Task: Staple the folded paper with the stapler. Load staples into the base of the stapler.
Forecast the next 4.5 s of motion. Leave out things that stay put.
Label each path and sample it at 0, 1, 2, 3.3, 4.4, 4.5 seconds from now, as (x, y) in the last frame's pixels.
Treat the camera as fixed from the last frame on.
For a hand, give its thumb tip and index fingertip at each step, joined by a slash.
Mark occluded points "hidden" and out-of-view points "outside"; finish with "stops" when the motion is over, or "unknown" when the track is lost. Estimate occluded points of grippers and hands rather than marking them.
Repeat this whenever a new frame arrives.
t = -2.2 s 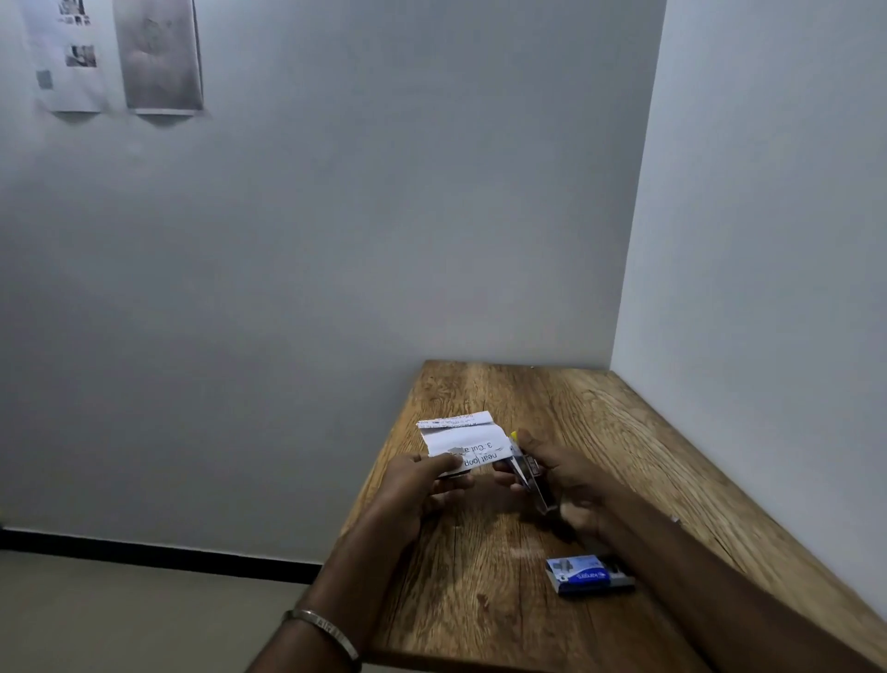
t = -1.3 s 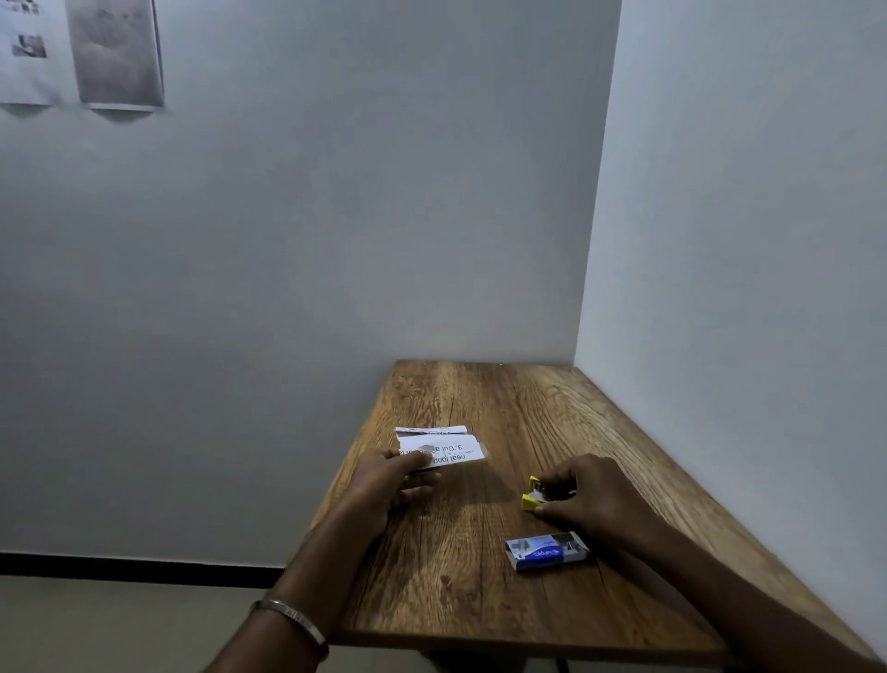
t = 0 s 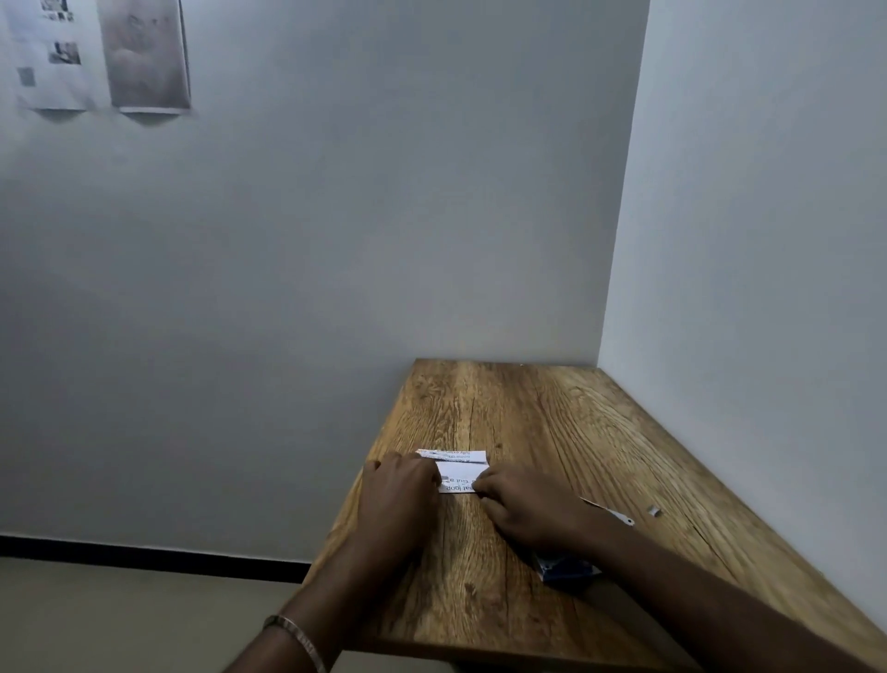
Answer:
folded white paper with writing: (456, 470) (443, 386) (438, 380) (453, 391) stops
left hand: (429, 472)/(435, 477) (436, 401)/(425, 408) (436, 398)/(428, 392) (564, 536)/(537, 516) (566, 571)/(546, 539) (566, 570)/(546, 540)
right hand: (484, 494)/(493, 508) (447, 412)/(452, 396) (445, 411)/(456, 392) (562, 471)/(573, 504) (651, 516)/(647, 508) (652, 515)/(654, 512)

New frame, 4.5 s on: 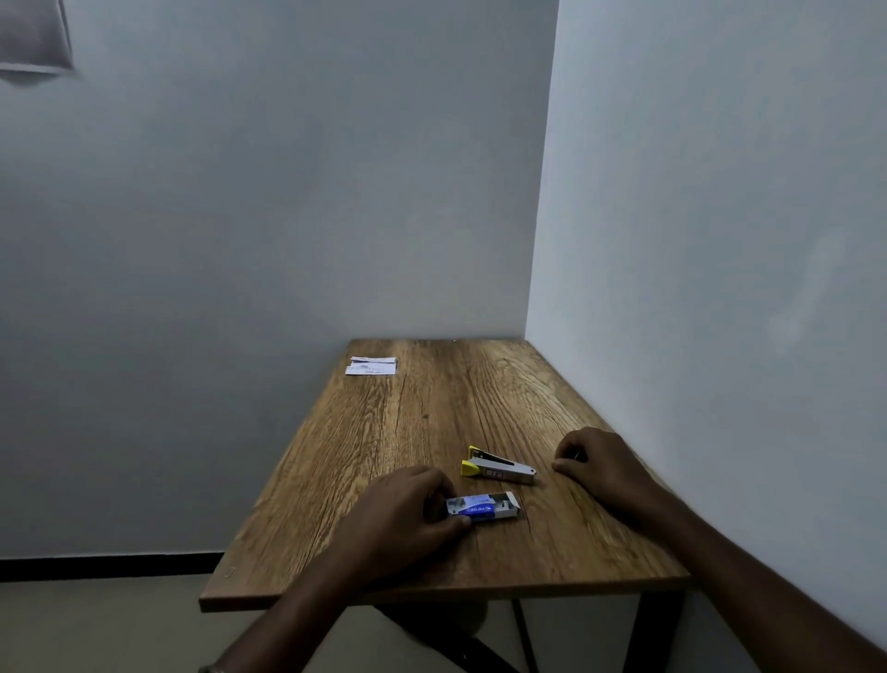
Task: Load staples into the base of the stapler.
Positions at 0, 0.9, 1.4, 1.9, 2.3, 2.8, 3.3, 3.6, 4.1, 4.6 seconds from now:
blue staple box: (481, 508) (479, 504) (476, 505) (477, 505) (476, 504) (474, 505) (469, 505) (468, 506) (467, 507) (481, 470)
left hand: (470, 517)/(458, 494) (469, 514)/(459, 494) (468, 513)/(456, 493) (468, 514)/(458, 493) (468, 513)/(458, 493) (468, 513)/(456, 494) (465, 512)/(459, 491) (464, 512)/(458, 492) (466, 520)/(458, 491) (468, 476)/(473, 449)
right hand: (553, 465)/(554, 462) (493, 484)/(485, 464) (496, 499)/(487, 484) (504, 497)/(494, 489) (508, 504)/(499, 488) (498, 507)/(491, 492) (493, 509)/(485, 498) (486, 513)/(482, 481) (480, 520)/(471, 468) (493, 488)/(490, 463)

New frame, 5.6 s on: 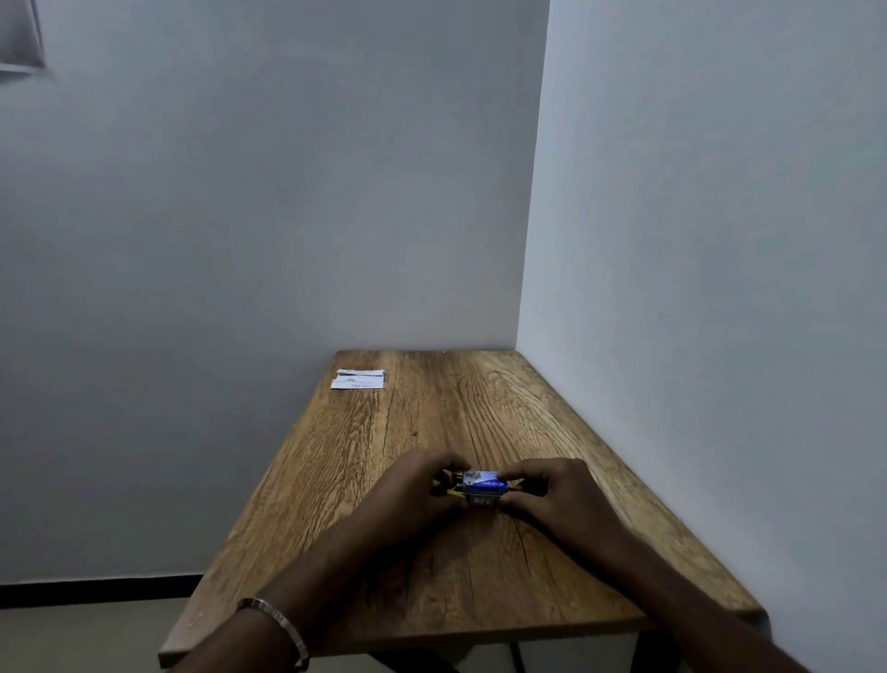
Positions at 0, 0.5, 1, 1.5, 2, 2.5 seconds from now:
yellow and silver stapler: (484, 497) (480, 468) (470, 418) (471, 386) (471, 373) (472, 375)
blue staple box: (482, 483) (479, 457) (470, 411) (471, 380) (471, 367) (472, 368)
left hand: (462, 499)/(473, 465) (461, 467)/(468, 442) (458, 418)/(459, 400) (460, 383)/(461, 373) (460, 369)/(458, 363) (459, 371)/(457, 356)
right hand: (501, 497)/(497, 469) (495, 470)/(488, 450) (483, 417)/(477, 405) (482, 385)/(477, 377) (479, 370)/(475, 363) (475, 373)/(477, 353)

